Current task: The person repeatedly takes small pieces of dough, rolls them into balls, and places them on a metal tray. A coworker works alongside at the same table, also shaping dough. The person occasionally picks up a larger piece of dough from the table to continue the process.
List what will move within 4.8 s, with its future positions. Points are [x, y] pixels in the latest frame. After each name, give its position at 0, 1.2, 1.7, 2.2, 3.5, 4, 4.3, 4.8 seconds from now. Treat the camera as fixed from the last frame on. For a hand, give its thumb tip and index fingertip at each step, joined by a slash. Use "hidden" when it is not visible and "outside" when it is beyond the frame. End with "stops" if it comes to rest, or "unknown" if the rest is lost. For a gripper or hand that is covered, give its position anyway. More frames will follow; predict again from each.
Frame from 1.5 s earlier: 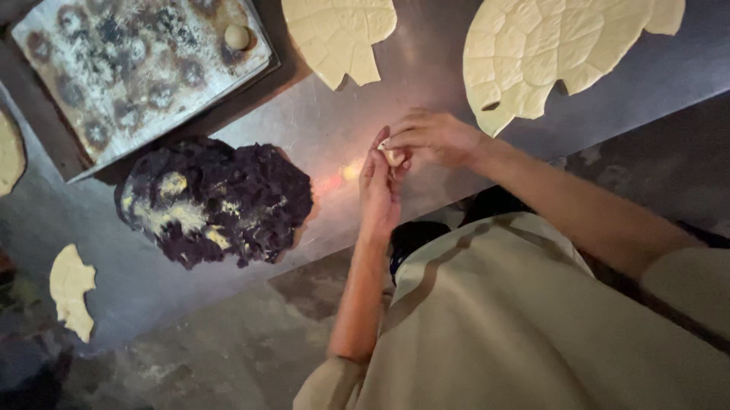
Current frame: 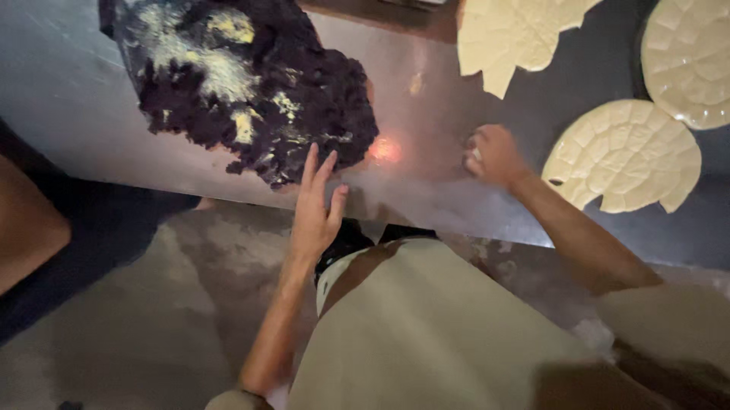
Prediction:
small pale dough ball: [476, 154] hidden outside stops
small pale dough ball: [536, 52] [536, 52] [536, 52] [544, 48] [325, 211] [332, 195] [317, 191] [321, 191]
left hand: [342, 187]/[334, 156] [314, 189]/[316, 172] [268, 213]/[265, 198] [377, 201]/[379, 182] [321, 201]/[334, 197] [321, 160]/[333, 183] [310, 193]/[316, 179] [315, 180]/[326, 175]

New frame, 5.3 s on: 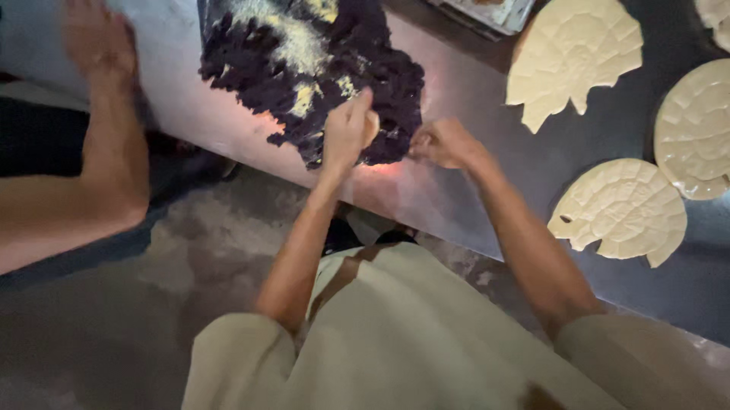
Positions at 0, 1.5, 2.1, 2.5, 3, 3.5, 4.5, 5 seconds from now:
small pale dough ball: [371, 125] [483, 195] [487, 187] [493, 187] [489, 187] [518, 204] hidden hidden
left hand: [367, 95]/[368, 119] [469, 190]/[476, 179] [468, 191]/[475, 180] [468, 189]/[480, 181] [468, 200]/[477, 169] [491, 189]/[498, 180] unknown
right hand: [418, 152]/[415, 143] [470, 193]/[476, 183] [477, 189]/[476, 176] [480, 194]/[482, 186] [480, 193]/[480, 184] [510, 207]/[515, 191] [513, 215]/[511, 213] [502, 208]/[502, 208]

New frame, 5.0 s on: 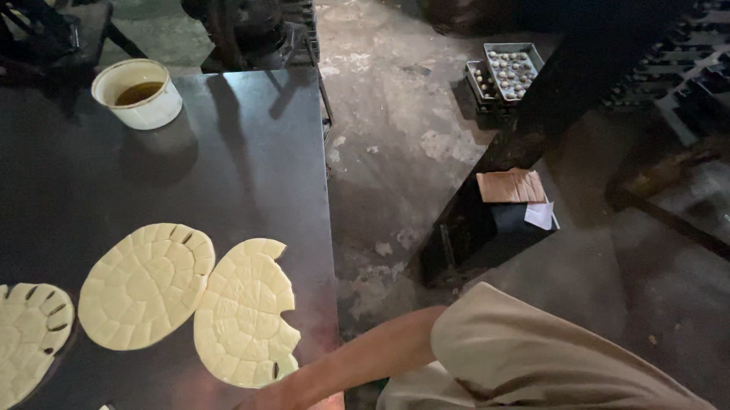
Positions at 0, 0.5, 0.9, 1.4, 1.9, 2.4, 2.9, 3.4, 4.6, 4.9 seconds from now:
right hand: [286, 399]/[288, 393] [284, 403]/[285, 396] outside outside outside outside outside outside outside outside

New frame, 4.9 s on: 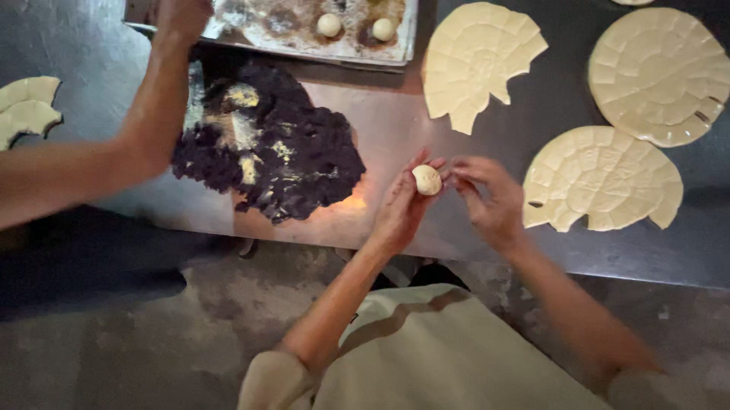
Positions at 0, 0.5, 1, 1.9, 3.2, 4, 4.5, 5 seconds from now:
small pale dough ball: [427, 179] [440, 180] [416, 185] hidden [286, 32] stops
small pale dough ball: hidden hidden hidden hidden [496, 165] [299, 258] [299, 233] [296, 252]
left hand: [407, 174]/[425, 156] [435, 183]/[456, 166] [420, 186]/[436, 166] [256, 271]/[258, 255] [415, 214]/[433, 217] [288, 254]/[295, 247] [278, 216]/[305, 214] [270, 220]/[292, 241]
right hand: [448, 189]/[452, 172] [489, 194]/[478, 180] [476, 177]/[472, 157] outside [484, 165]/[489, 151] [341, 130]/[349, 111] [360, 133]/[355, 123] [353, 142]/[356, 129]

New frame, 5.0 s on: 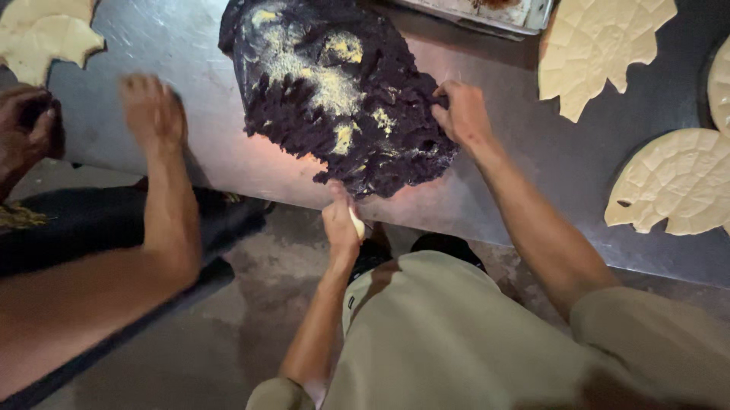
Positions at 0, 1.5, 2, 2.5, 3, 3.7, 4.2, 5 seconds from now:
small pale dough ball: [357, 224] [394, 134] [459, 151] [538, 181] [514, 189] [513, 187] [507, 184] [538, 193]
left hand: [332, 188]/[352, 211] [401, 149]/[396, 130] [460, 160]/[458, 136] [541, 188]/[543, 169] [518, 195]/[513, 174] [501, 201]/[508, 193] [491, 189]/[500, 180] [529, 188]/[532, 174]
right hand: [433, 108]/[438, 94] [438, 186]/[424, 140] [466, 152]/[460, 140] [551, 184]/[544, 168] [517, 193]/[515, 183] [519, 191]/[516, 182] [512, 188]/[508, 175] [556, 202]/[553, 184]

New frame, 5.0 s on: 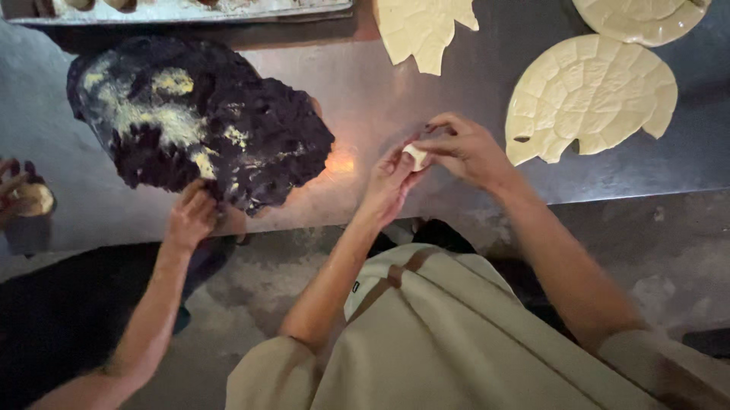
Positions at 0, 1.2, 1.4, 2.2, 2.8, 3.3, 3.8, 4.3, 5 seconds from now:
small pale dough ball: [416, 156] [406, 147] [416, 149] [432, 140] [432, 134] [431, 128] [377, 35] outside hidden
small flat dough piece: [429, 60] [429, 60] [429, 60] [429, 60] [429, 60] [429, 60] [429, 60] [429, 60] [461, 166]
left hand: [408, 154]/[417, 137] [433, 174]/[427, 133] [403, 180]/[383, 140] [314, 234]/[314, 219] [333, 251]/[333, 234] [316, 231]/[319, 214] [253, 252]/[253, 237] [287, 246]/[287, 233] [426, 165]/[453, 173]
right hand: [430, 160]/[417, 144] [506, 128]/[533, 54] [402, 136]/[403, 83] [414, 144]/[414, 133] [408, 99]/[412, 86] [410, 120]/[409, 81] outside [473, 55]/[479, 51] [451, 155]/[449, 146]

